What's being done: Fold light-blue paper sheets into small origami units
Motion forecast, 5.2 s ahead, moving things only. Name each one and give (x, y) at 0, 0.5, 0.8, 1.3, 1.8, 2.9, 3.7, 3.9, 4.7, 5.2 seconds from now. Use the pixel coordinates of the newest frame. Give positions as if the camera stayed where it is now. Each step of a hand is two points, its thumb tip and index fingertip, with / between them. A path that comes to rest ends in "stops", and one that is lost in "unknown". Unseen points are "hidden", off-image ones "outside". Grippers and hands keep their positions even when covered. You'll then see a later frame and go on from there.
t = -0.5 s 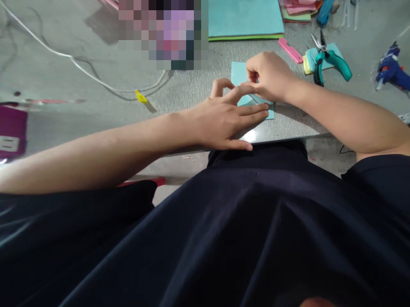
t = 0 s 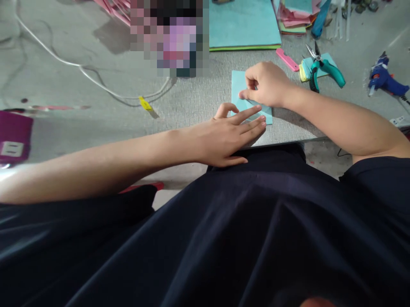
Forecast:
light-blue origami paper being folded: (250, 101) (257, 114) (253, 123) (249, 103) (256, 123) (244, 95) (247, 98) (245, 95) (247, 85) (249, 85)
left hand: (248, 151)/(268, 130) (246, 140)/(256, 131) (249, 147)/(255, 149) (242, 99)/(234, 102) (252, 104)/(245, 84) (239, 99)/(239, 98) (237, 103)/(248, 98) (236, 103)/(241, 102) (236, 93)/(241, 86) (238, 94)/(241, 89)
right hand: (230, 100)/(250, 91) (245, 111)/(256, 105) (236, 117)/(252, 108) (252, 93)/(259, 83) (238, 78)/(255, 76) (248, 85)/(252, 100) (248, 94)/(246, 96) (248, 93)/(246, 96) (249, 94)/(248, 94) (251, 93)/(251, 94)

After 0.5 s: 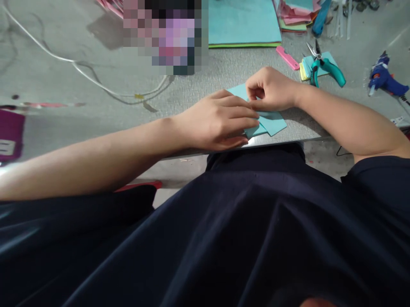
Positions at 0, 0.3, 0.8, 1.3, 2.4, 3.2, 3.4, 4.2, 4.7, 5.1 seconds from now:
light-blue origami paper being folded: (258, 113) (253, 122) (249, 102) (256, 123) (244, 94) (247, 97) (246, 94) (247, 84) (249, 84) (251, 89)
left hand: (246, 140)/(256, 131) (249, 146)/(255, 149) (243, 98)/(235, 101) (252, 103)/(246, 83) (239, 98)/(240, 97) (238, 102)/(249, 97) (237, 102)/(242, 101) (236, 91)/(241, 85) (238, 92)/(241, 88) (235, 90)/(242, 88)
right hand: (245, 110)/(257, 104) (236, 116)/(253, 107) (253, 92)/(260, 82) (238, 77)/(256, 75) (249, 84)/(252, 99) (249, 93)/(246, 95) (248, 92)/(246, 95) (250, 93)/(248, 93) (251, 92)/(252, 93) (253, 93)/(254, 97)

